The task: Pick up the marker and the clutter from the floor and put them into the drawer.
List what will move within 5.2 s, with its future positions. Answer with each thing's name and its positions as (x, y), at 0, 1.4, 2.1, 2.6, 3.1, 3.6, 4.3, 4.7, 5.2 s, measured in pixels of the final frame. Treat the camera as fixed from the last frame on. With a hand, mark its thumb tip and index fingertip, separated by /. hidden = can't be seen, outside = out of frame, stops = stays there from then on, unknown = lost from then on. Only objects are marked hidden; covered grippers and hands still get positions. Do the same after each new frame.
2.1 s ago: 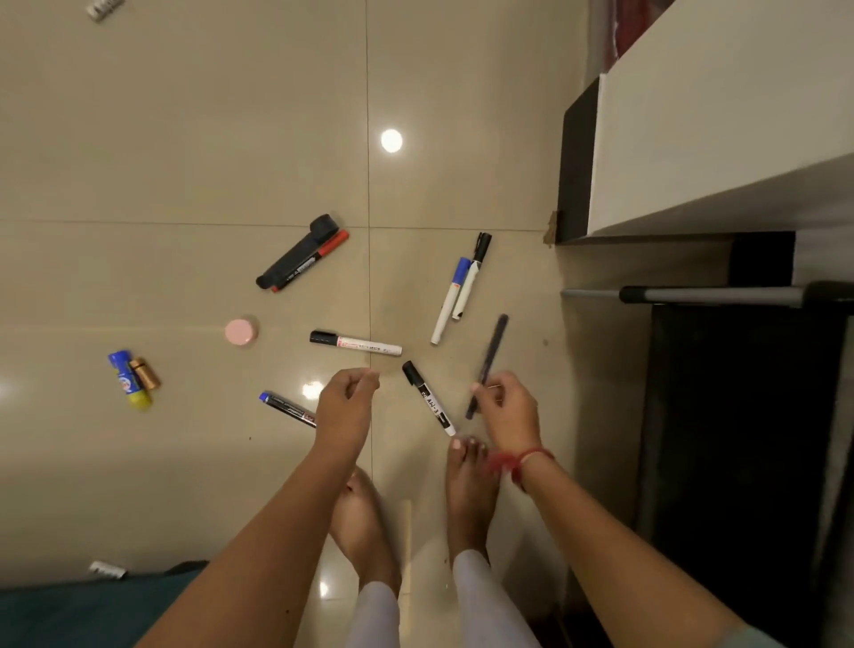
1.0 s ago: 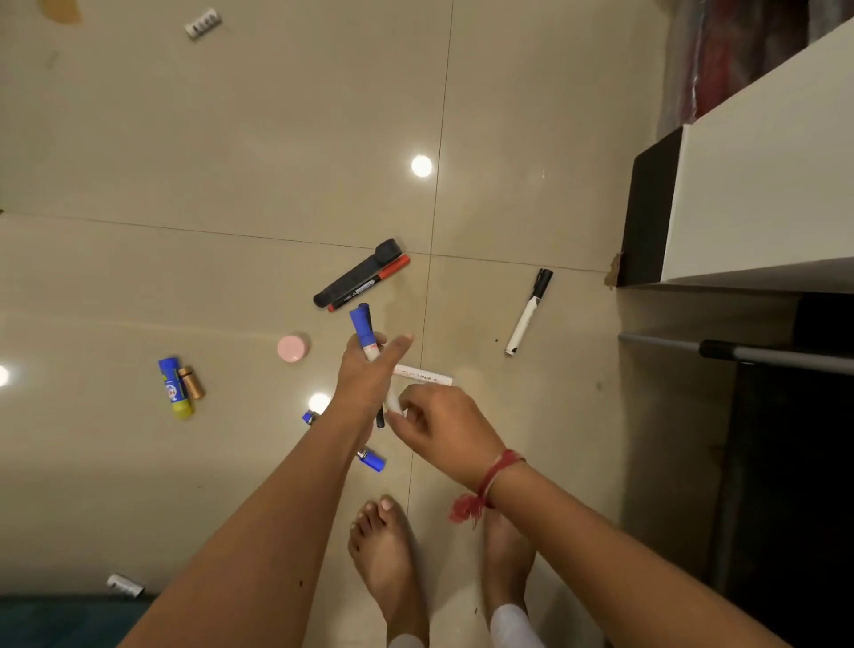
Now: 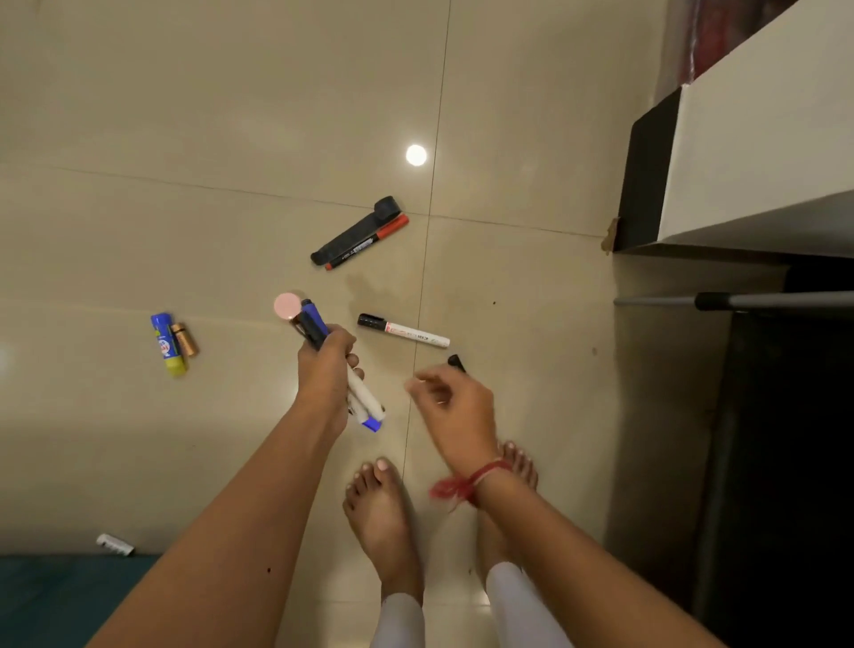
white marker with black cap: (339, 366) (229, 447) (219, 505) (181, 518) outside outside (238, 323) (217, 330) (169, 304)
white marker with red print and black cap: (403, 331) (404, 324) (238, 476) (209, 496) outside (3, 471) (258, 319) (242, 328) (203, 302)
black-and-white labelled marker: (458, 365) (234, 425) hidden hidden hidden hidden hidden hidden hidden
black marker with blue cap: (360, 417) (360, 417) (335, 402) (237, 400) outside (22, 431) (267, 303) (254, 310) (213, 285)
black marker with red cap: (367, 242) (367, 242) (367, 242) (367, 242) (367, 242) (367, 242) (361, 248) (367, 245) (342, 157)
left hand: (350, 338)/(343, 336) (252, 397)/(235, 408) (229, 453)/(222, 455) (192, 437)/(196, 440) outside outside (261, 280)/(259, 286) (252, 284)/(249, 290) (212, 261)/(195, 258)
right hand: (408, 386)/(411, 383) (434, 337)/(431, 330) (343, 431)/(355, 407) (254, 451)/(253, 443) (3, 492)/(4, 414) (341, 243)/(329, 236) (397, 245)/(378, 239) (401, 238)/(386, 233) (340, 171)/(340, 177)

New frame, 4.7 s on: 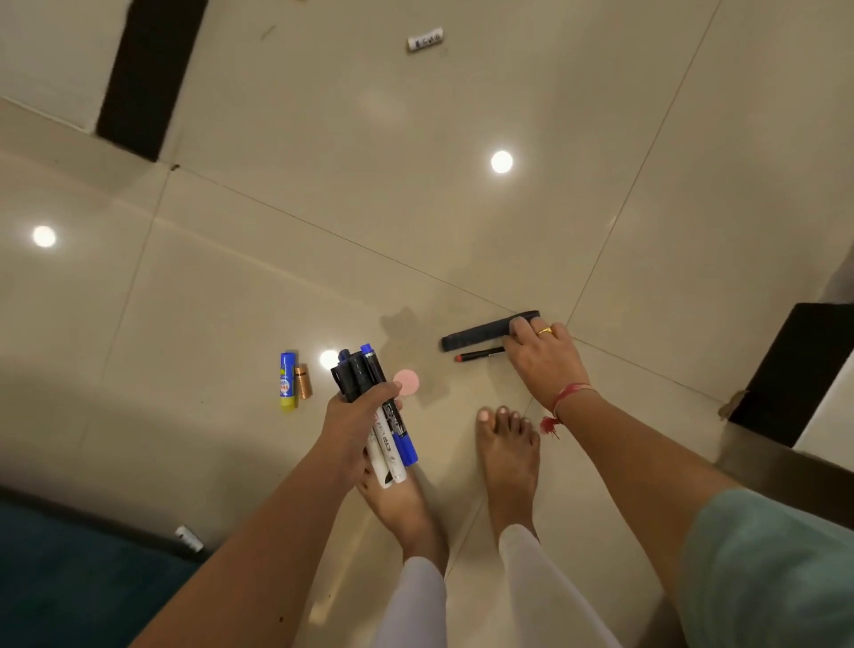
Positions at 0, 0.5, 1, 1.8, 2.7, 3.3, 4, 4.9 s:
white marker with black cap: (363, 430) (357, 439) (317, 425) hidden hidden hidden outside outside
white marker with red print and black cap: (378, 424) (374, 428) (353, 417) hidden hidden hidden hidden hidden
black marker with blue cap: (390, 405) (382, 408) (341, 376) hidden hidden hidden outside outside
black marker with red cap: (496, 351) (538, 324) (401, 397) hidden hidden hidden outside outside
left hand: (398, 386)/(393, 388) (390, 389)/(382, 390) (401, 338)/(392, 367) unknown
right hand: (532, 358)/(518, 346) (532, 339)/(529, 342) (424, 431)/(403, 395) unknown

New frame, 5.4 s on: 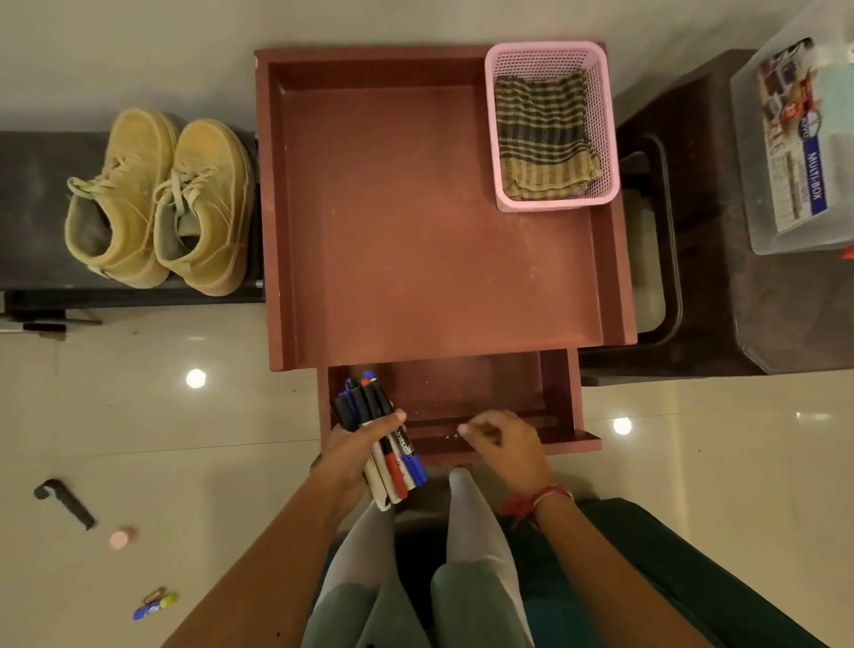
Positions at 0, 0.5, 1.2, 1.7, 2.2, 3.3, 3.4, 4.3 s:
white marker with black cap: (362, 454) (380, 459) (390, 428) (405, 421) (393, 427) (405, 422) stops
white marker with red print and black cap: (375, 448) (396, 453) (417, 413) (431, 409) (418, 415) (428, 405) (429, 405) (499, 384)
black-and-white labelled marker: hidden (413, 446) (433, 406) (472, 398) (520, 367) hidden hidden (524, 369)
black marker with blue cap: (396, 430) (494, 432) (534, 364) stops
black marker with red cap: (386, 444) (404, 447) (421, 415) (434, 407) (426, 414) (520, 367) hidden hidden
left hand: (406, 419)/(393, 411) (420, 416)/(419, 420) (425, 393)/(420, 401) (440, 388)/(438, 392) (429, 392)/(414, 401) (422, 378)/(432, 380) (416, 384)/(429, 380) (417, 392)/(425, 384)
right hand: (461, 428)/(464, 430) (494, 465)/(496, 473) (537, 384)/(536, 376) (460, 418)/(458, 413) (518, 379)/(530, 375) (519, 378)/(525, 374) (520, 376)/(525, 372) (493, 382)/(501, 380)

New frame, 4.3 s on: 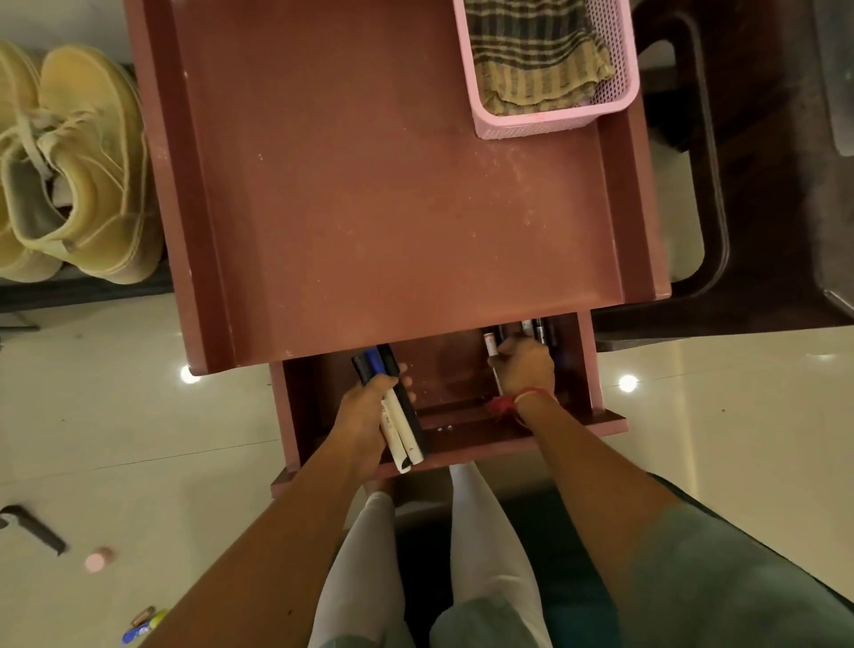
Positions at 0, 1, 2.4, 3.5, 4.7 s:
slim black pen: (404, 399) (464, 356) (485, 339) hidden hidden
white marker with blue cap: (394, 404) (388, 397) (468, 350) (493, 342) (493, 342)
white marker with black cap: (383, 417) (377, 405) (377, 404) (453, 371) (499, 397)
white marker with red print and black cap: (496, 363) (511, 346) stops
left hand: (397, 381)/(407, 370) (390, 366)/(391, 358) (362, 364)/(392, 368) (395, 348)/(399, 347) (127, 596)/(159, 588)
right hand: (490, 358)/(499, 355) (459, 376)/(472, 366) (464, 371)/(479, 363) (446, 370)/(453, 364) (481, 482)/(484, 509)

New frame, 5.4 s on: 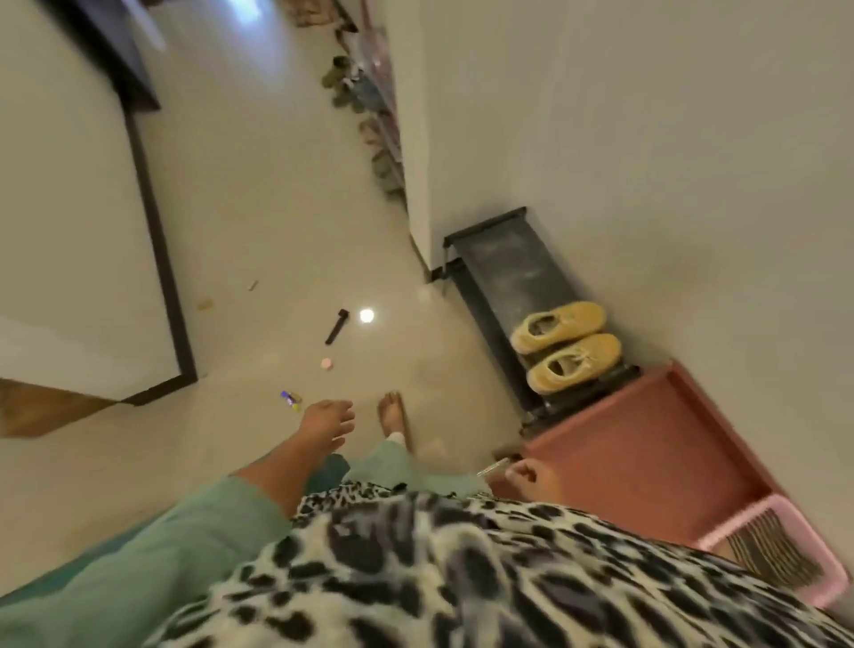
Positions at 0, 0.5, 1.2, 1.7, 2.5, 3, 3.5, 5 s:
black strap: (338, 326) (338, 326) (338, 326) (338, 326) (308, 331) (302, 404) (312, 407) (304, 438)
small round pink container: (327, 363) (327, 363) (327, 363) (327, 363) (327, 363) (326, 364) (310, 388) (320, 438)
blue and yellow glue stick: (290, 399) (290, 399) (290, 399) (290, 399) (290, 399) (290, 399) (290, 399) (318, 441)
left hand: (352, 403)/(355, 406) (264, 335)/(268, 342) (258, 305)/(268, 313) (295, 334)/(300, 335) (293, 343)/(300, 350) (281, 404)/(290, 401) (287, 408)/(300, 399) (298, 432)/(293, 433)
right hand: (511, 481)/(511, 481) (402, 259)/(402, 262) (301, 197)/(300, 202) (319, 287)/(317, 288) (316, 318)/(311, 322) (313, 360)/(312, 355) (298, 387)/(285, 384) (302, 387)/(295, 399)

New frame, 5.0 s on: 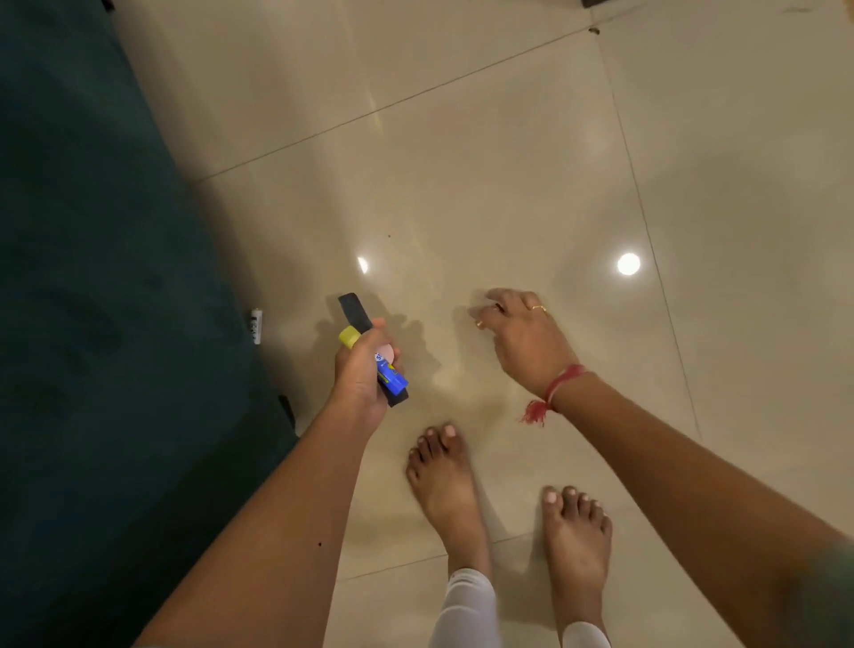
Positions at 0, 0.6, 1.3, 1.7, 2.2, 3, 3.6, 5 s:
black strap: (372, 347) (374, 349) (335, 418) (341, 424) (377, 451) outside (813, 115) hidden
blue and yellow glue stick: (374, 361) (382, 360) (342, 441) (350, 441) (388, 473) (835, 259) (712, 174) hidden
copper-coloured battery: hidden (395, 350) (346, 429) (351, 428) (403, 464) outside (816, 152) hidden
white battery: (256, 326) (256, 326) (256, 326) (277, 320) (509, 317) outside outside hidden
left hand: (387, 338)/(385, 326) (398, 312)/(391, 331) (348, 415)/(339, 396) (351, 409)/(341, 400) (406, 425)/(396, 422) outside (851, 130)/outside unknown
right hand: (512, 337)/(481, 315) (401, 352)/(389, 343) (285, 314)/(252, 300) (292, 310)/(280, 305) (509, 328)/(501, 312) outside outside unknown

